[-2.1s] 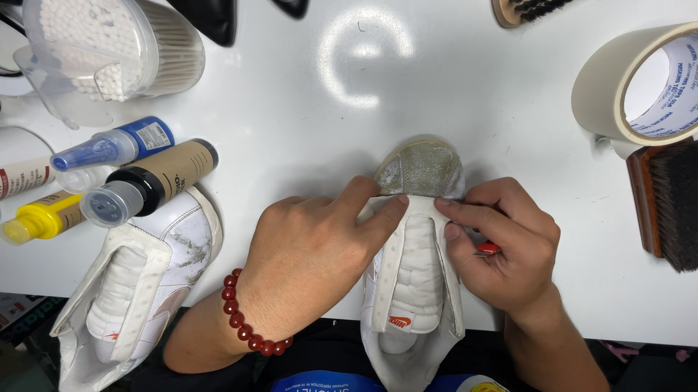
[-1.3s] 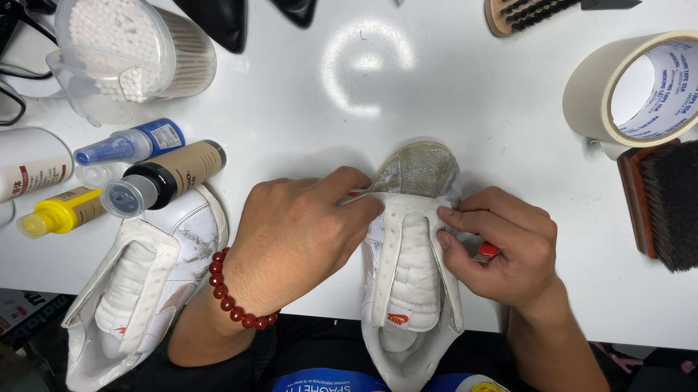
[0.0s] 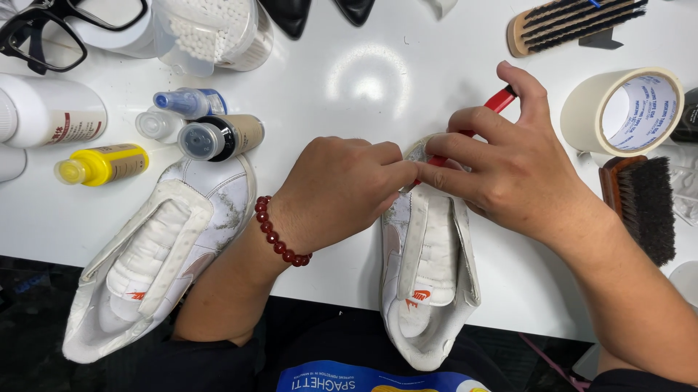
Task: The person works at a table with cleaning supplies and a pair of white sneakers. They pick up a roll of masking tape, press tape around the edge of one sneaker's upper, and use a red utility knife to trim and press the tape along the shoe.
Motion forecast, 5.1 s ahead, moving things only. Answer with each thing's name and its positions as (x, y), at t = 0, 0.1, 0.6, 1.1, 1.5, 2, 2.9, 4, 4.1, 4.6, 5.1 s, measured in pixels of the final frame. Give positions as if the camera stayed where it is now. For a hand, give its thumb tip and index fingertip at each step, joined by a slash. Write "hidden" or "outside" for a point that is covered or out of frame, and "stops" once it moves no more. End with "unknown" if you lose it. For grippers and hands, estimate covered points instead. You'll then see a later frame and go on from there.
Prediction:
white sneaker with worn olive toe: (429, 256) (429, 255) (436, 251) (437, 252) (438, 249) (437, 248) (438, 247) (441, 255) (443, 259) (457, 346) (447, 372)
red utility knife: (471, 125) (470, 125) (472, 127) (459, 108) (460, 106) (457, 111) (467, 117) (509, 280) (521, 293) (574, 384) outside
narrow masking tape roll: hidden hidden hidden hidden hidden hidden hidden (338, 121) (322, 131) (317, 236) (317, 236)
left hand: (408, 185)/(409, 178) (406, 185)/(411, 178) (392, 183)/(389, 180) (394, 192)/(405, 172) (389, 196)/(385, 185) (392, 186)/(389, 181) (385, 187)/(384, 183) (360, 169)/(360, 144) (364, 182)/(370, 175) (403, 369)/(430, 205) outside/(374, 277)
right hand: (436, 173)/(418, 170) (433, 171)/(417, 169) (425, 166)/(417, 159) (424, 163)/(421, 159) (419, 160)/(413, 155) (418, 173)/(411, 168) (412, 169)/(407, 161) (484, 255)/(492, 236) (491, 257)/(499, 242) (522, 327)/(533, 320) outside

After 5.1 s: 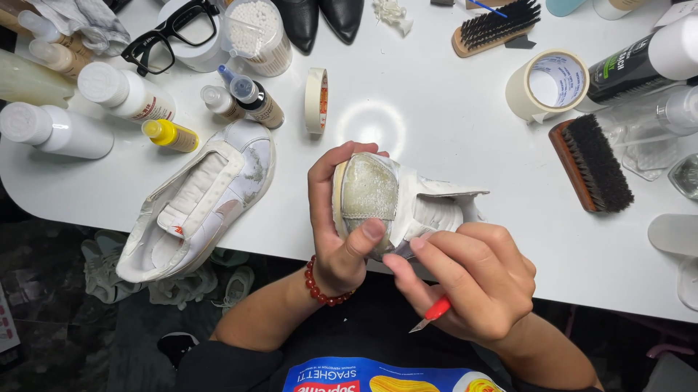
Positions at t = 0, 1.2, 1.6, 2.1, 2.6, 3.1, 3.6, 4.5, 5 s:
white sneaker with worn olive toe: (406, 207) (394, 207) (394, 205) (387, 203) (387, 207) (392, 207) (393, 207) (396, 207) (389, 209)
red utility knife: (440, 308) (418, 317) (417, 312) (408, 282) (409, 289) (415, 307) (417, 305) (400, 314) (456, 214)
left hand: (378, 223)/(352, 147) (370, 227)/(325, 158) (379, 236)/(321, 169) (377, 239)/(330, 196) (388, 249)/(377, 240) (390, 260)/(370, 241) (389, 262)/(370, 250) (365, 250)/(364, 249) (347, 244)/(351, 244)
right hand: (394, 255)/(419, 239) (396, 262)/(403, 249) (391, 247)/(399, 235) (386, 241)/(403, 227) (380, 245)/(396, 233) (375, 260)/(395, 245) (378, 257)/(394, 240) (374, 261)/(386, 253) (424, 218)/(419, 179)

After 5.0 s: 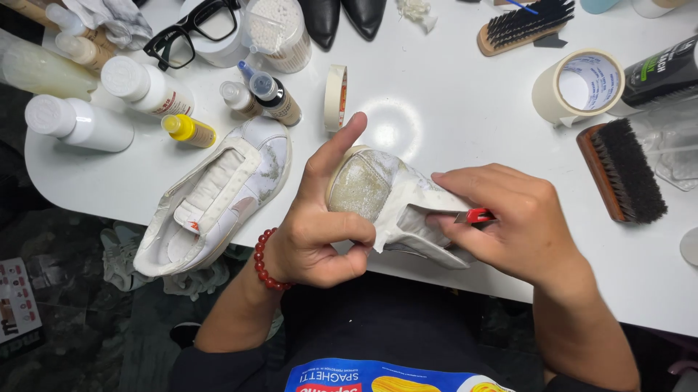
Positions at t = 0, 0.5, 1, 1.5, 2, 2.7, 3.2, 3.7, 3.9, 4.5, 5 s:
white sneaker with worn olive toe: (406, 207) (402, 206) (403, 204) (409, 209) (396, 220) (408, 219) (444, 189) (466, 191) (471, 191) (469, 188) (465, 189)
red utility knife: (476, 217) (480, 231) (488, 215) (490, 231) (480, 276) (459, 197) hidden hidden hidden hidden hidden
left hand: (361, 241)/(365, 241) (357, 241)/(364, 223) (385, 223)/(389, 157) (392, 226)/(388, 152) (372, 192)/(357, 140) (376, 178)/(381, 113) (414, 225)/(397, 189) (435, 222)/(422, 179) (445, 234)/(431, 165) (446, 224)/(415, 180) (441, 214)/(404, 197)
right hand: (441, 218)/(439, 179) (452, 204)/(448, 183) (451, 191)/(452, 172) (456, 196)/(458, 182) (416, 257)/(438, 211) (449, 233)/(394, 163) (444, 238)/(449, 152) (434, 236)/(458, 164) (447, 221)/(461, 156) (468, 200)/(455, 160) (459, 204)/(451, 157)

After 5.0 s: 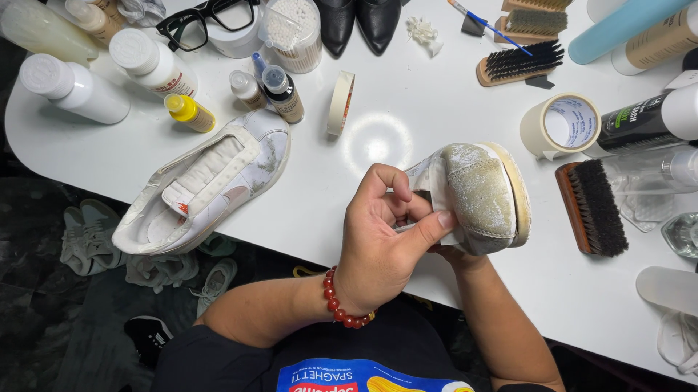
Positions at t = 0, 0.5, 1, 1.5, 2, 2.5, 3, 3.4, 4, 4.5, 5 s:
white sneaker with worn olive toe: (464, 199) (469, 200) (465, 207) (431, 220) (427, 237) (425, 237) (425, 243) (404, 236) stops
red utility knife: hidden hidden hidden hidden hidden hidden hidden hidden (502, 285) (451, 294) (449, 297)
left hand: (445, 217)/(410, 198) (431, 199)/(414, 185) (433, 210)/(415, 195) (412, 202)/(387, 135) (414, 212)/(429, 147) (426, 225)/(429, 157) (400, 216)/(416, 154) (359, 228)/(412, 134) (381, 238)/(398, 137) (385, 252)/(398, 154) (387, 251)/(402, 152)
right hand: (454, 216)/(448, 171) (441, 274)/(439, 224) (447, 236)/(445, 164) (454, 255)/(417, 164) (454, 253)/(413, 171) (456, 258)/(418, 176) (466, 236)/(384, 191) (453, 227)/(412, 215) (444, 228)/(450, 220) (429, 245)/(419, 223) (440, 238)/(412, 228)

